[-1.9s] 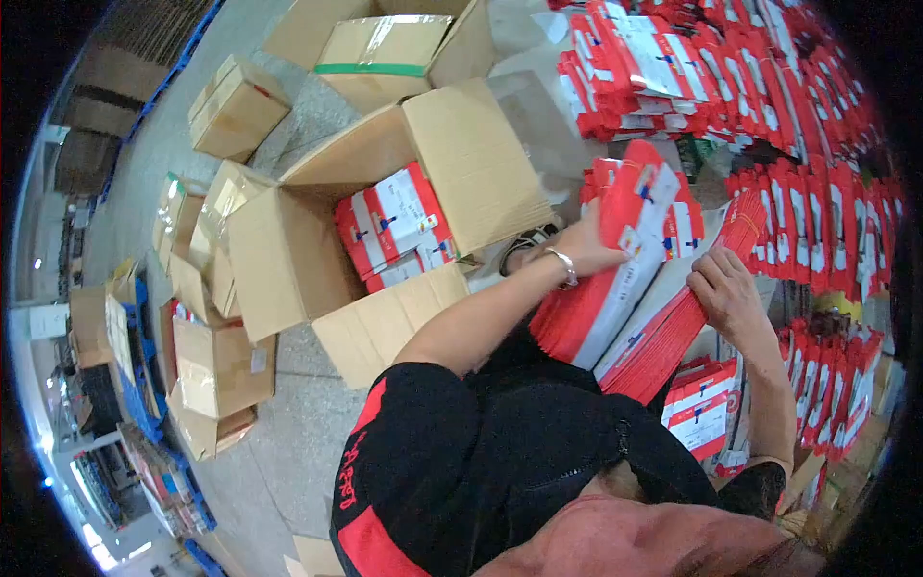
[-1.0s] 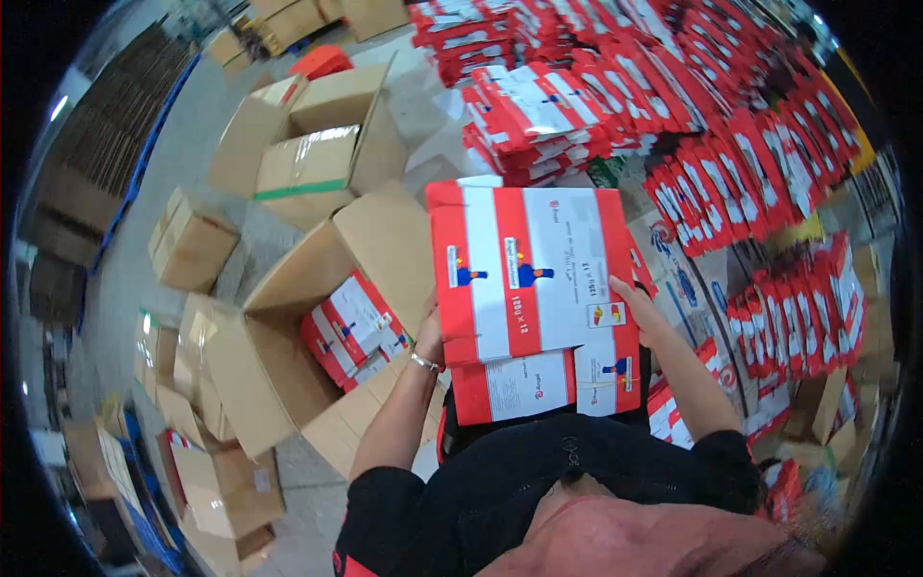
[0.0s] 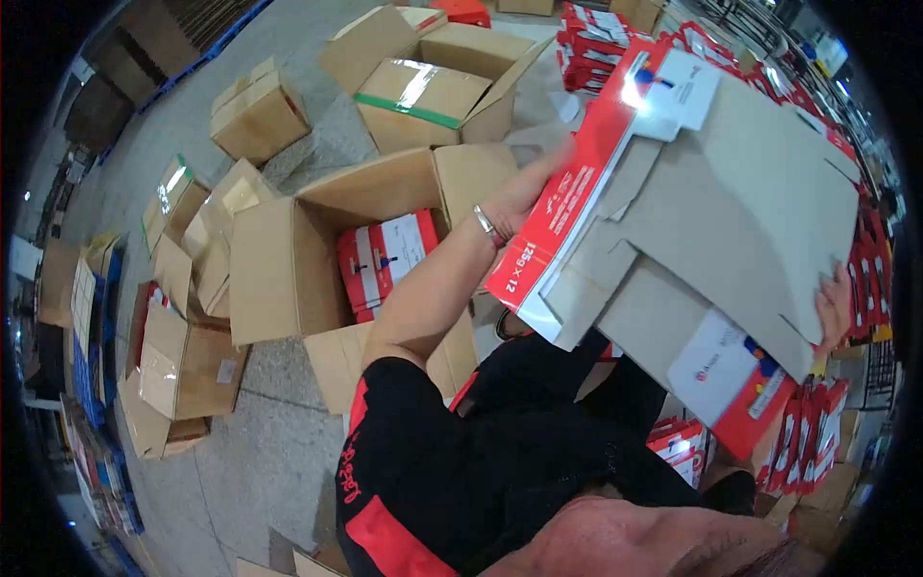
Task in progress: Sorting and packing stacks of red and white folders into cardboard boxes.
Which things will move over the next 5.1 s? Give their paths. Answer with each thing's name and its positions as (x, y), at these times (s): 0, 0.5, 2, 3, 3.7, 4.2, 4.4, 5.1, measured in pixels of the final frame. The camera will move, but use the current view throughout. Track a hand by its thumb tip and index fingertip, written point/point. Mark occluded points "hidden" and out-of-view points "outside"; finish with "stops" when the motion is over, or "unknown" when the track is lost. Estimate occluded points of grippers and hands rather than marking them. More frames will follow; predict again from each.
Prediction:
stack of red and white flat folders: (692, 238) (422, 203) (473, 243) stops
stack of rubber-banded red and white folders: (638, 304) (638, 304) (638, 304) (638, 304) (638, 304) (638, 304) (627, 301) (607, 311)
left hand: (566, 149)/(592, 173) (354, 166)/(359, 140) (488, 190)/(469, 164) (610, 302)/(616, 285) (611, 310)/(617, 298) (606, 274)/(599, 279) (593, 266)/(587, 274) (585, 296)/(576, 303)
right hand: (772, 320)/(769, 285) (491, 263)/(479, 258) (674, 356)/(699, 344) (671, 399)/(701, 391) (675, 406)/(703, 399) (682, 385)/(699, 377) (662, 325)/(671, 309) (652, 311)/(657, 316)

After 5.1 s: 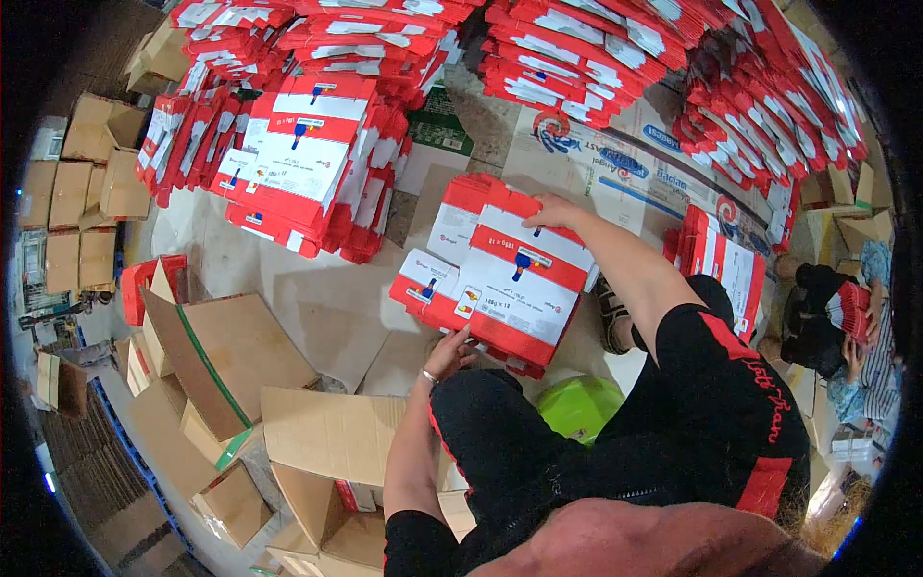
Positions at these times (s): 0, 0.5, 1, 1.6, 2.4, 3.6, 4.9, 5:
stack of rubber-banded red and white folders: (498, 274) (540, 241) (603, 164) (641, 295) (629, 343) (639, 387) (464, 453) (460, 447)
left hand: (467, 327)/(472, 325) (496, 278)/(495, 275) (442, 289)/(418, 244) (590, 444)/(502, 385) (553, 453)/(492, 396) (531, 394)/(544, 360) (474, 516)/(462, 498) (477, 513)/(466, 494)
right hand: (521, 227)/(530, 211) (563, 220)/(552, 204) (767, 152)/(744, 113) (747, 337)/(727, 305) (722, 258)/(709, 243) (613, 456)/(559, 458) (685, 376)/(675, 328) (679, 371)/(672, 319)

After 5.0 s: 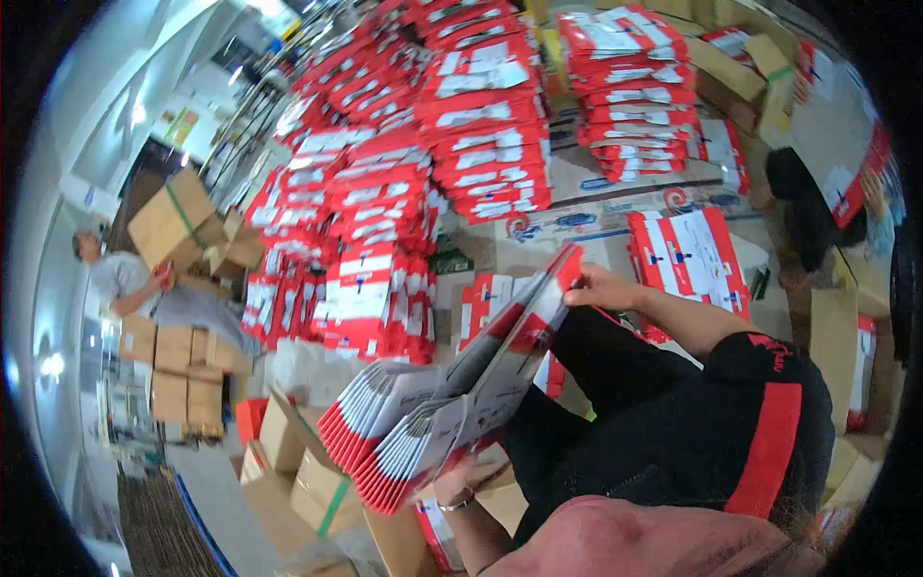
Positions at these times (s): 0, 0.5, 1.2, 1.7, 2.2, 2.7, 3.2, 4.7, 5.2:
stack of rubber-banded red and white folders: (450, 392) (502, 342) (484, 330) (469, 422) (463, 409) (521, 356) (535, 336) (527, 341) (527, 344)
left hand: (471, 441)/(452, 414) (540, 323)/(536, 287) (506, 325)/(499, 298) (436, 441)/(425, 426) (436, 421)/(414, 400) (503, 363)/(473, 338) (517, 359)/(487, 340) (517, 371)/(486, 348) (504, 384)/(484, 359)
right hand: (563, 302)/(549, 280) (556, 308)/(557, 290) (535, 296)/(541, 283) (461, 402)/(445, 358) (418, 375)/(431, 367) (498, 345)/(479, 337) (507, 337)/(486, 348) (514, 342)/(500, 289) (514, 338)/(502, 292)

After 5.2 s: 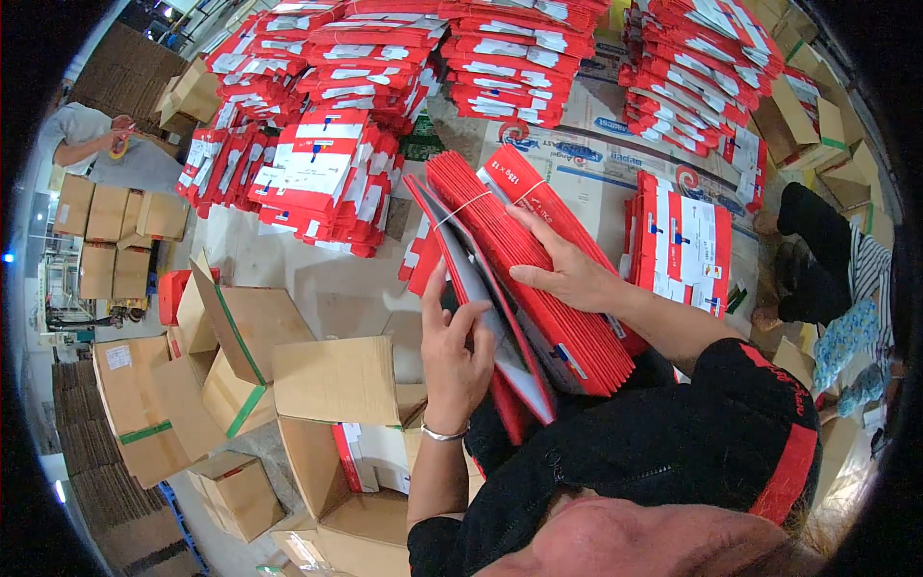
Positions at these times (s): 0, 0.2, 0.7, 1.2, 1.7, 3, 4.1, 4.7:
left hand: (483, 327)/(467, 289) (524, 316)/(477, 321) (497, 326)/(470, 331) (484, 315)/(467, 279) (483, 313)/(459, 252) (478, 285)/(452, 227) (496, 296)/(458, 296) (502, 299)/(461, 299)
right hand: (514, 273)/(510, 208) (506, 276)/(501, 213) (504, 276)/(501, 212) (423, 192)/(427, 136) (421, 197)/(404, 187) (435, 207)/(397, 195) (480, 270)/(478, 217) (473, 266)/(472, 224)

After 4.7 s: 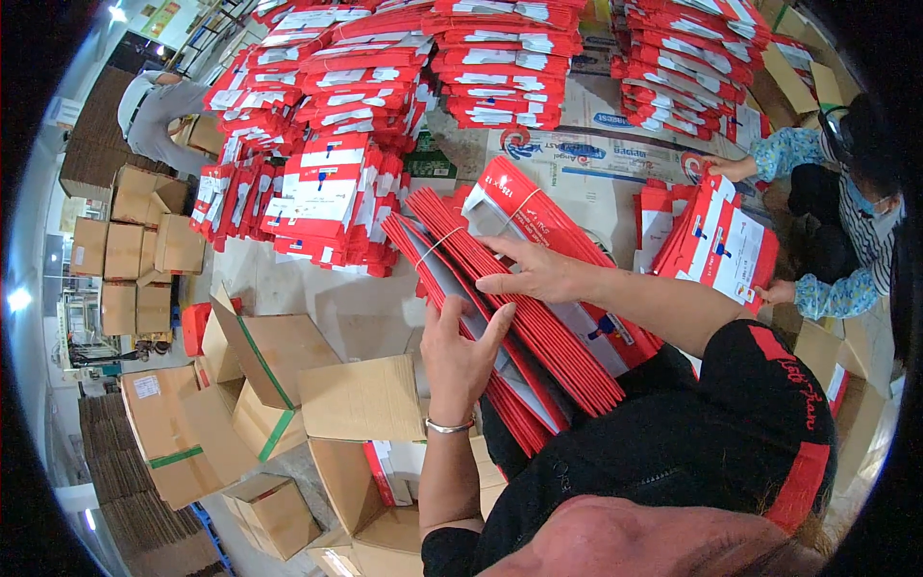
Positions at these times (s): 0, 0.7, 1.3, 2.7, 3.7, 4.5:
stack of rubber-banded red and white folders: (522, 300) (520, 303) (518, 306) (510, 305) (516, 309) (507, 315)
left hand: (509, 314)/(469, 317) (494, 316)/(467, 314) (510, 316)/(471, 317) (512, 324)/(478, 322) (494, 335)/(473, 325) (468, 353)/(453, 337)
right hand: (477, 284)/(475, 240) (479, 284)/(475, 251) (477, 284)/(474, 247) (467, 297)/(467, 251) (479, 299)/(460, 257) (571, 207)/(561, 198)

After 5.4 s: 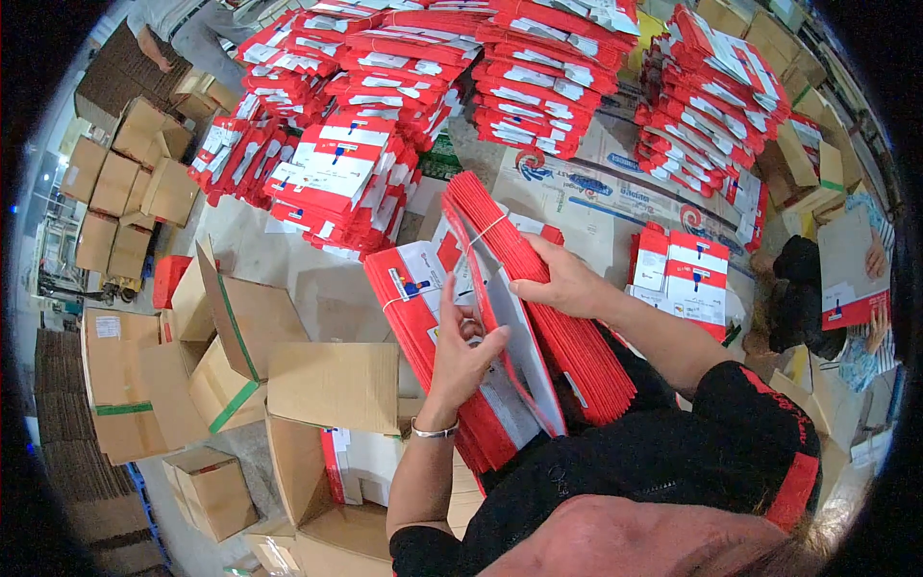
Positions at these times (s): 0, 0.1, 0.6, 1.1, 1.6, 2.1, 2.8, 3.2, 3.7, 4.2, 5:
left hand: (506, 332)/(450, 279) (483, 333)/(426, 275) (498, 340)/(456, 288) (471, 339)/(462, 278) (520, 334)/(479, 332) (499, 319)/(476, 322) (506, 317)/(479, 325) (484, 331)/(472, 323) (487, 339)/(469, 320) (494, 336)/(472, 321) (513, 336)/(480, 322)
right hand: (512, 289)/(515, 239) (515, 286)/(518, 236) (507, 292)/(510, 240) (511, 288)/(510, 242) (503, 290)/(505, 240) (500, 291)/(502, 241) (498, 285)/(496, 246) stops

